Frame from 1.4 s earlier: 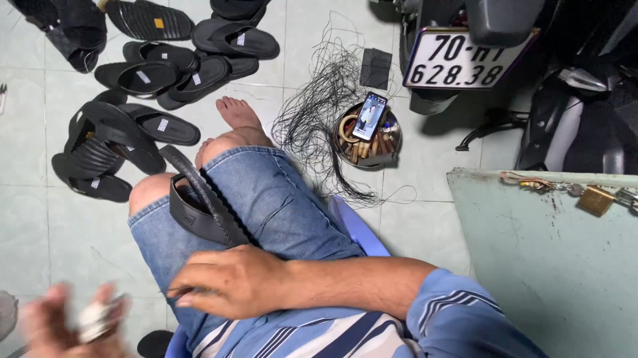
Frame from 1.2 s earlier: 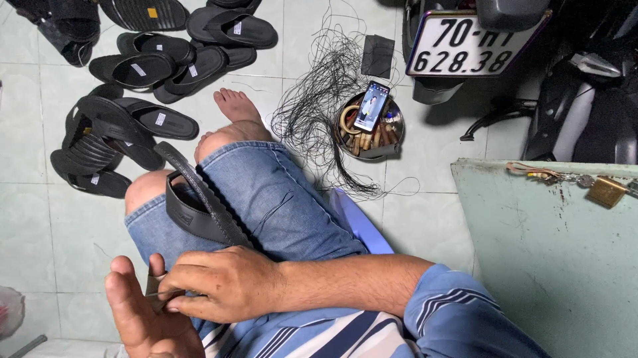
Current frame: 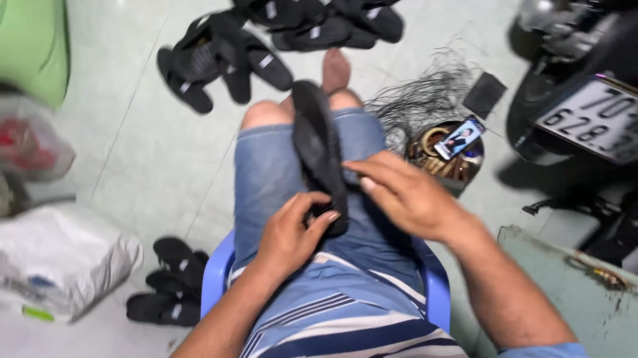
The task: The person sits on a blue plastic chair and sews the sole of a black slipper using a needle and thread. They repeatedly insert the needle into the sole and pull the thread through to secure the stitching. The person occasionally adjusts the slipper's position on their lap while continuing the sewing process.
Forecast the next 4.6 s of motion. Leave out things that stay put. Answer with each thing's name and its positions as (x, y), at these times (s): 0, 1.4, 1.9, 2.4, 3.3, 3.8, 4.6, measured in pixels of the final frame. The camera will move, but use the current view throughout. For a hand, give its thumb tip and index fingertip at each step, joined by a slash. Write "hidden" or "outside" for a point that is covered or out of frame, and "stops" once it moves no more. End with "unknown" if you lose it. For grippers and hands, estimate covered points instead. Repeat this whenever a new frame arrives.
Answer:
black slipper: (319, 154) (307, 141) (309, 156) (303, 159) (304, 161) (305, 160) (313, 159)
wooden-handled sewing awl: (351, 168) (336, 189) (329, 206) (327, 203) (358, 209) (365, 205) (352, 204)
left hand: (334, 218)/(328, 200) (328, 202)/(331, 195) (316, 222)/(319, 220) (304, 206)/(313, 198) (307, 220)/(305, 198) (318, 217)/(315, 196) (306, 224)/(308, 198)
right hand: (366, 182)/(346, 166) (358, 197)/(338, 190) (342, 219)/(330, 211) (337, 212)/(329, 208) (333, 215)/(335, 206) (342, 209)/(344, 200) (335, 207)/(336, 213)

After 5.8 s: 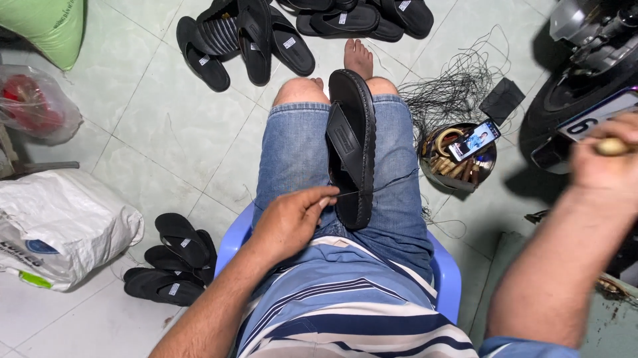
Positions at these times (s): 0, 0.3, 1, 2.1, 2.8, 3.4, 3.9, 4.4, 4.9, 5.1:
wooden-handled sewing awl: (608, 147) (539, 160) (381, 191) (403, 195) (373, 188) (369, 189) (375, 191) (379, 185) (370, 188) (368, 190)
black sewing thread: (346, 194) (348, 198) (347, 199) (363, 195) (295, 194) (265, 195) (258, 197) (258, 197) (266, 189) (267, 191)
left hand: (328, 201)/(338, 192) (332, 207)/(340, 196) (332, 213)/(338, 205) (347, 205)/(352, 189) (209, 195)/(211, 195) (354, 210)/(346, 172) (363, 210)/(365, 172) (370, 206)/(382, 166) (357, 202)/(357, 177) (350, 206)/(350, 197)
right hand: outside (392, 192)/(389, 169) (377, 195)/(377, 188) (382, 201)/(381, 198) (397, 205)/(373, 188) (392, 200)/(371, 189) (397, 206)/(377, 195) (392, 196)/(380, 187) (377, 199)/(371, 190) (375, 200)/(369, 194)

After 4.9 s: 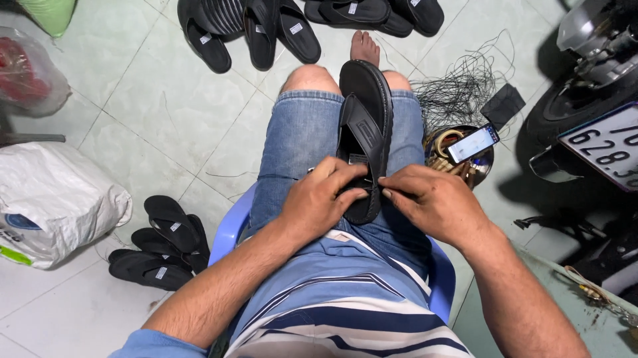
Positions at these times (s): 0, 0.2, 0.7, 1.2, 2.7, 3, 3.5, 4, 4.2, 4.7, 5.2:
wooden-handled sewing awl: (379, 183) (376, 185) (378, 186) (377, 184) (379, 184) (376, 183) (379, 184) (378, 184) (416, 181) (420, 189) (424, 194)
black sewing thread: (274, 176) (274, 178) (281, 183) (283, 185) (282, 186) (277, 186) (284, 182) (286, 185) (401, 183) (395, 188) (394, 201)
left hand: (364, 196)/(366, 170) (357, 199)/(357, 191) (363, 203)/(361, 198) (358, 185)/(360, 171) (369, 196)/(372, 192) (369, 195)/(372, 191) (366, 193)/(372, 185) (363, 194)/(374, 175) (368, 182)/(380, 164) (364, 193)/(382, 166) (353, 212)/(360, 184)
right hand: (385, 194)/(379, 185) (383, 195)/(377, 188) (384, 197)/(381, 190) (384, 196)/(379, 188) (397, 204)/(382, 187) (388, 194)/(380, 184) (385, 192)/(379, 185) (386, 196)/(379, 186) (428, 210)/(406, 186) (395, 189)/(395, 183) (401, 191)/(393, 198)

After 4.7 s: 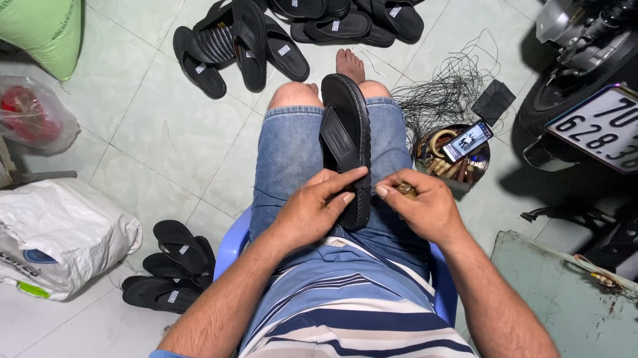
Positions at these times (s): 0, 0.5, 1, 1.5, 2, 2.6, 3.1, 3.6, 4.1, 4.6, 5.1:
wooden-handled sewing awl: (404, 188) (404, 191) (539, 135) hidden hidden hidden (359, 188) stops
black sewing thread: (375, 189) (374, 202) (345, 188) (344, 193) (344, 192) (332, 197) (267, 199) (294, 193) (321, 188) (347, 183) (359, 183)
left hand: (348, 197)/(363, 169) (340, 216)/(344, 188) (333, 195)/(339, 189) (330, 205)/(338, 201) (339, 216)/(333, 182) (301, 201)/(314, 190) (348, 209)/(340, 173) (360, 206)/(361, 172) (324, 212)/(326, 207) (334, 184)/(338, 174) (342, 197)/(364, 169)
right hand: (380, 190)/(380, 184) (382, 191)/(376, 198) (569, 88)/(555, 92) (375, 190)/(371, 174) (404, 168)/(398, 148) (395, 186)/(388, 168) (376, 201)/(363, 188) (379, 201)/(366, 189) (373, 198)/(366, 189) (368, 196)/(360, 187) (374, 202)/(364, 188)

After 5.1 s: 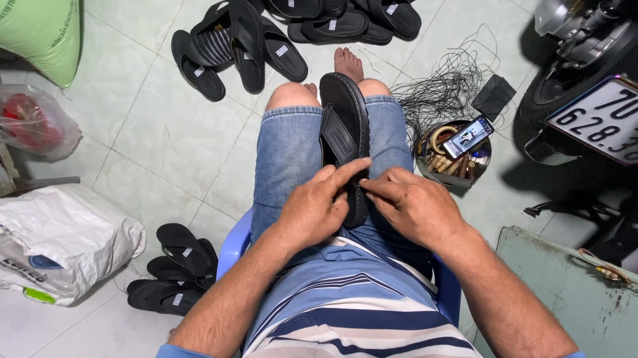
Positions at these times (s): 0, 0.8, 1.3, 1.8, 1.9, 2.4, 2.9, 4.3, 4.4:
wooden-handled sewing awl: (362, 185) (387, 173) (412, 176) (415, 172) (414, 180) (396, 187) (398, 185) hidden hidden
black sewing thread: (358, 182) (379, 181) (379, 181) (379, 177) (378, 182) (365, 185) (367, 187) hidden hidden
left hand: (342, 197)/(363, 169) (369, 185)/(371, 174) (364, 183)/(367, 170) (361, 181)/(364, 168) (362, 184)/(367, 168) (360, 183)/(368, 174) (363, 190)/(366, 182) (349, 205)/(354, 200) (346, 205)/(348, 193)
right hand: (374, 201)/(364, 187) (405, 197)/(387, 173) (388, 180)/(387, 173) (391, 179)/(389, 173) (390, 180)/(389, 172) (365, 190)/(367, 172) (372, 184)/(373, 173) unknown

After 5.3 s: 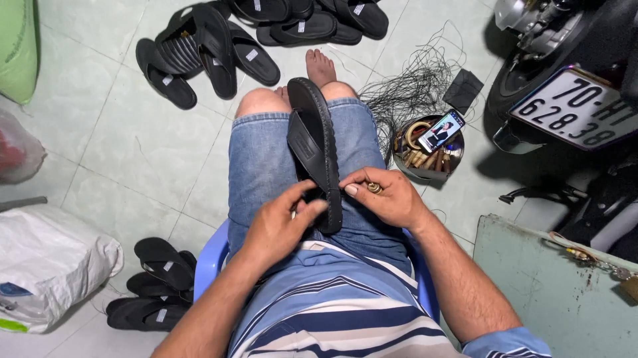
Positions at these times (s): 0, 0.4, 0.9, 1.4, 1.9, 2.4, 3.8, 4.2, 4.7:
black slipper: (314, 154) (312, 154) (308, 155) (314, 153) (316, 144) (314, 146) (314, 146) (325, 146) (319, 151)
wooden-handled sewing awl: (373, 187) (375, 207) (329, 190) (336, 185) (342, 180) (339, 182) (369, 172) (369, 201) hidden
black sewing thread: (338, 189) (301, 206) hidden hidden hidden hidden (353, 175) hidden hidden
left hand: (321, 208)/(314, 183) (280, 211)/(292, 205) (307, 203)/(303, 170) (324, 205)/(318, 169) (334, 198)/(338, 162) (330, 199)/(333, 165) (343, 203)/(339, 172) (332, 200)/(335, 194) (331, 208)/(337, 201)
right hand: (348, 189)/(343, 184) (353, 212)/(347, 200) (350, 198)/(334, 189) (356, 196)/(338, 185) (358, 189)/(343, 178) (349, 188)/(339, 180) (397, 189)/(366, 169) (347, 196)/(352, 199) (443, 202)/(435, 186)

